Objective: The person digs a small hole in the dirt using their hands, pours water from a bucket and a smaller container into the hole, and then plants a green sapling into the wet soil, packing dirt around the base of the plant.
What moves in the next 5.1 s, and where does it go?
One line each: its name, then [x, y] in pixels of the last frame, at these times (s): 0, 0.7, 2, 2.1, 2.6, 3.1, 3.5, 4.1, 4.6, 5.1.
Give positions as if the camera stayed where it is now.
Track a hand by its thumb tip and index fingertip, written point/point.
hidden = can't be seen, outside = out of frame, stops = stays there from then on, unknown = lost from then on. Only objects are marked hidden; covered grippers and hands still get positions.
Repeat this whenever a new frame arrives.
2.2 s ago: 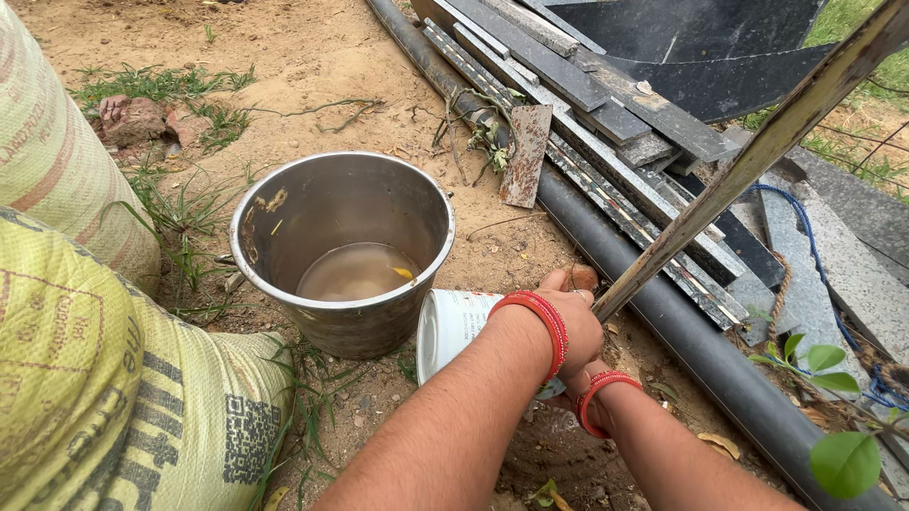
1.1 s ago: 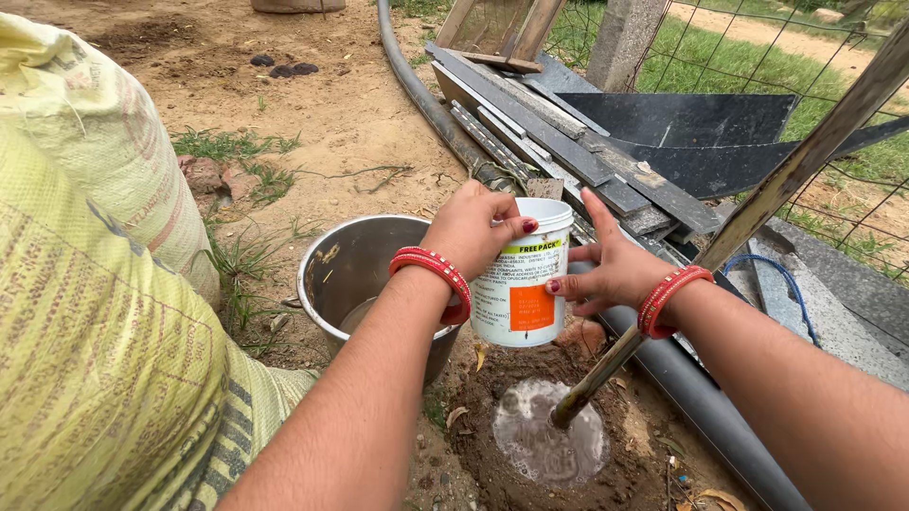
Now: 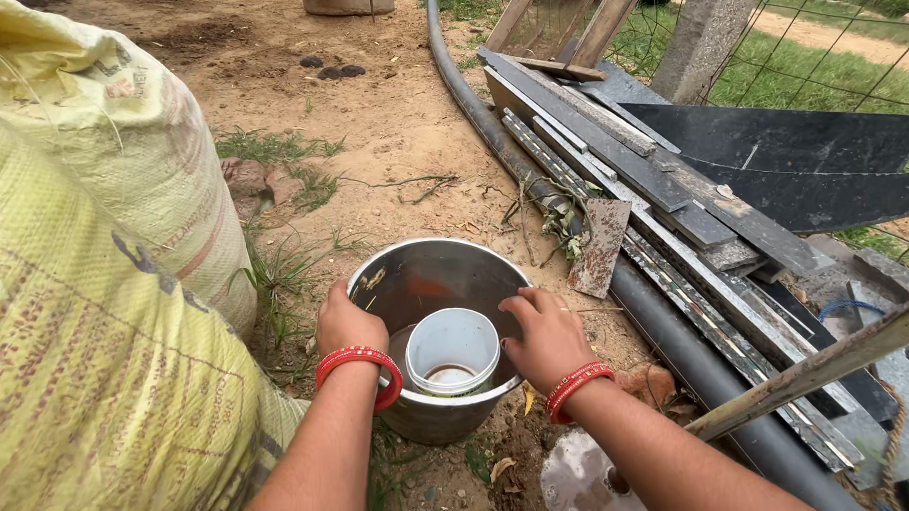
steel bucket: [438, 341] [448, 331] [434, 280] [425, 247] [376, 132] [361, 81] [359, 48] [400, 85] [409, 111] [421, 104]
white plastic container with printed label: [452, 355] [452, 355] [438, 258] [419, 219] [378, 90] [336, 50] [358, 13] [398, 64] [403, 95] [421, 107]
left hand: [357, 312]/[340, 281] [364, 320]/[349, 294] [333, 252]/[313, 255] [318, 221]/[299, 219] [279, 84]/[259, 83] [291, 56]/[279, 60] [307, 31]/[293, 35] [362, 74]/[351, 78] [374, 114]/[356, 110] [389, 106]/[374, 91]
right hand: [509, 342]/[505, 306] [523, 320]/[525, 311] [517, 262]/[522, 252] [508, 235]/[512, 227] [461, 134]/[463, 134] [424, 60]/[427, 64] [413, 40]/[416, 30] [443, 79]/[446, 82] [441, 99]/[449, 89] [426, 121]/[428, 122]

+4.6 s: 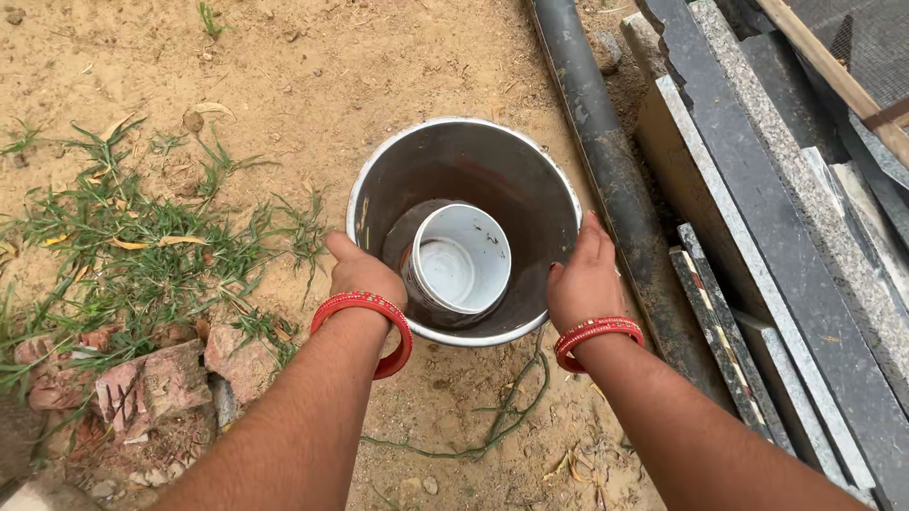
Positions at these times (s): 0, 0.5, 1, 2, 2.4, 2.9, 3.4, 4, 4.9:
steel bucket: [466, 231] [500, 237] [526, 253] [453, 218] [430, 229] stops
white plastic container with printed label: [459, 260] [498, 251] [490, 254] [509, 199] [506, 203] [664, 403] outside outside outside
left hand: [379, 277]/[334, 242] [419, 273]/[379, 216] [433, 273]/[425, 208] [399, 254]/[353, 226] [360, 236]/[350, 242] [632, 469]/[549, 358] outside outside outside
right hand: [555, 262]/[584, 215] [502, 311]/[507, 280] [537, 252]/[514, 266] [517, 240]/[538, 228] [527, 261]/[550, 246] outside/[778, 508] outside outside outside

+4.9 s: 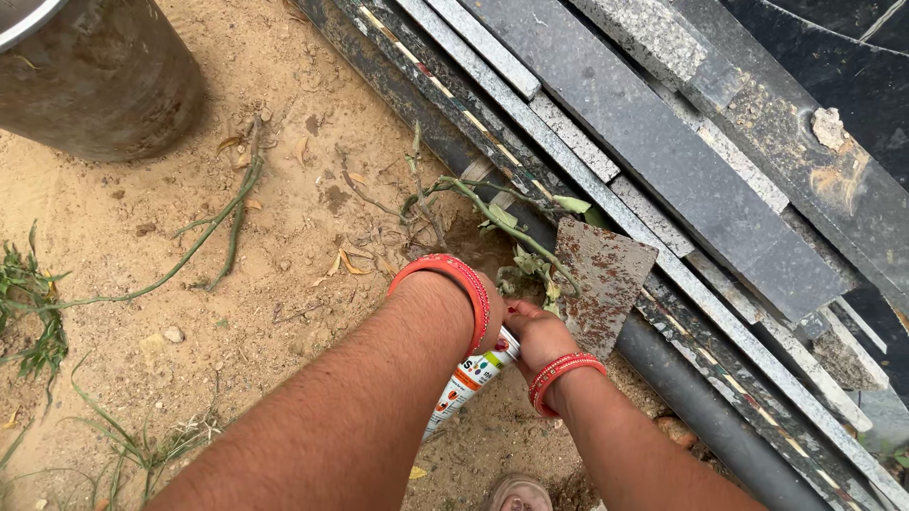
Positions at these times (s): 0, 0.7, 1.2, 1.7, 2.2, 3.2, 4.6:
white plastic container with printed label: [469, 376] [363, 294] [381, 284] [368, 289] [367, 275] [336, 199] [232, 270]
left hand: [488, 352]/[476, 326] [376, 349]/[356, 326] [395, 338]/[376, 317] [398, 335]/[391, 316] [412, 318]/[391, 309] [337, 251]/[343, 235] [294, 234]/[295, 206]
right hand: [500, 315]/[485, 308] [462, 337]/[447, 306] [457, 323]/[451, 292] [511, 356]/[500, 318] [432, 320]/[439, 305] [411, 255]/[417, 233] [320, 187]/[311, 190]

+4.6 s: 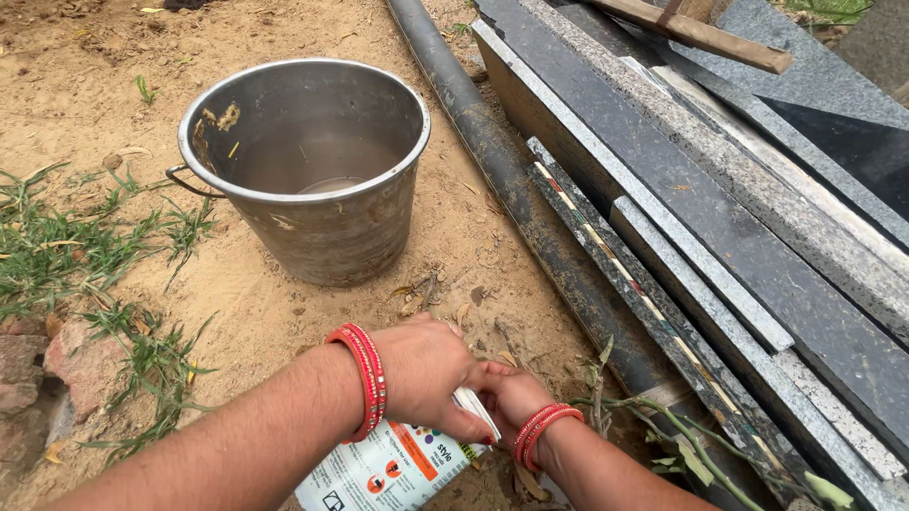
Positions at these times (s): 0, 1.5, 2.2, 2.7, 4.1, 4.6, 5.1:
steel bucket: [310, 168] [310, 168] [310, 168] [306, 235] [400, 148] [424, 119] [383, 157]
white plastic container with printed label: [391, 461] [325, 384] [386, 434] [470, 379] [481, 376] [482, 368] [486, 354]
left hand: [480, 445]/[476, 402] [333, 386]/[351, 345] [383, 392]/[377, 348] [223, 276]/[147, 288] [307, 276]/[212, 100] [317, 270]/[238, 74] [288, 247]/[171, 148]
right hand: [474, 369]/[462, 368] [465, 403]/[470, 383] [470, 429]/[476, 398] [471, 421]/[509, 354] [461, 390]/[500, 344] [462, 383]/[500, 340] [472, 383]/[510, 345]

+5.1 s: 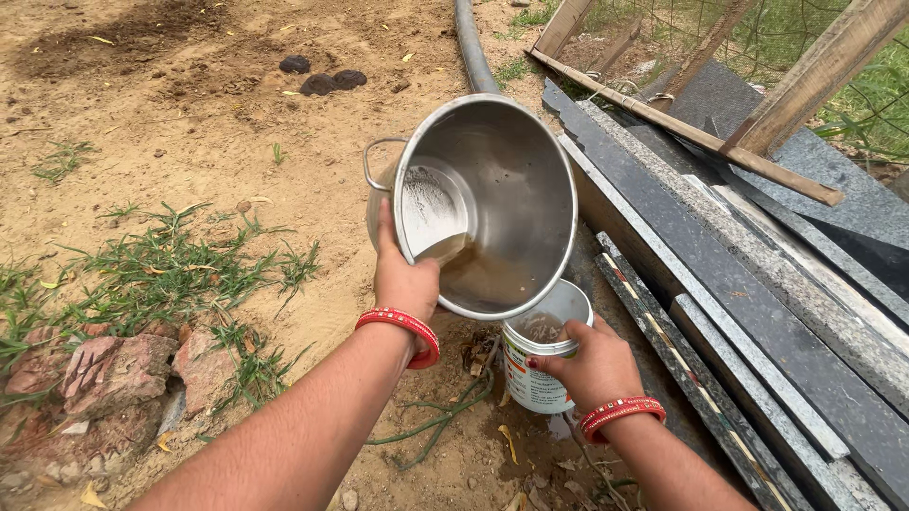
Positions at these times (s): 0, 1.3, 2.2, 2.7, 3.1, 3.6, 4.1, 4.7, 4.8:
steel bucket: [476, 207] [408, 224] [408, 213] stops
white plastic container with printed label: [545, 348] [535, 331] [527, 314] [516, 289] [513, 287] [517, 288] [517, 297] [439, 310] [427, 311]
left hand: [428, 259]/[377, 192] [462, 233]/[443, 231] [512, 269]/[514, 260] [504, 273]/[518, 252] [494, 277]/[509, 258] [498, 283]/[495, 260] [500, 320]/[506, 300] [411, 332]/[416, 319] [398, 337]/[400, 323]
right hand: [535, 365]/[563, 345] [536, 365]/[551, 320] [526, 329]/[554, 322] [513, 321]/[525, 314] [510, 329]/[517, 325] [512, 325]/[523, 319] [516, 324]/[528, 324] [434, 342]/[449, 338] [421, 346]/[435, 341]

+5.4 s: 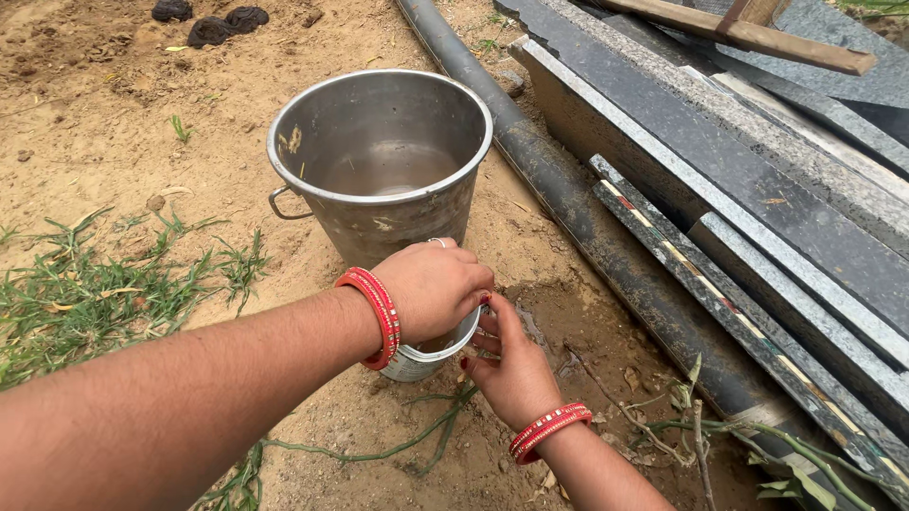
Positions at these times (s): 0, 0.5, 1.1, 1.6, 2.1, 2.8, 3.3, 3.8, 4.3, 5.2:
white plastic container with printed label: [426, 338] [416, 326] [364, 288] stops
thin green forked sapling stem: [430, 429] [430, 429] [430, 429] [430, 429] [430, 429] [495, 370] [500, 347] [496, 326] [528, 323] [554, 251]
left hand: [476, 304]/[476, 296] [436, 381]/[470, 325] [403, 370]/[441, 342] [505, 334]/[484, 310] [500, 357]/[478, 318] [490, 313]/[488, 296] [480, 301]/[482, 288] [498, 272]/[505, 265] [517, 248]/[528, 239] [520, 252]/[538, 240]
right hand: [463, 365]/[485, 290] [484, 347]/[475, 341] [463, 326]/[444, 333] [541, 333]/[529, 304] [522, 339]/[504, 310] [521, 362]/[500, 345] [510, 327]/[484, 313] [531, 318]/[519, 298] [552, 299]/[537, 282] [601, 250]/[577, 245]

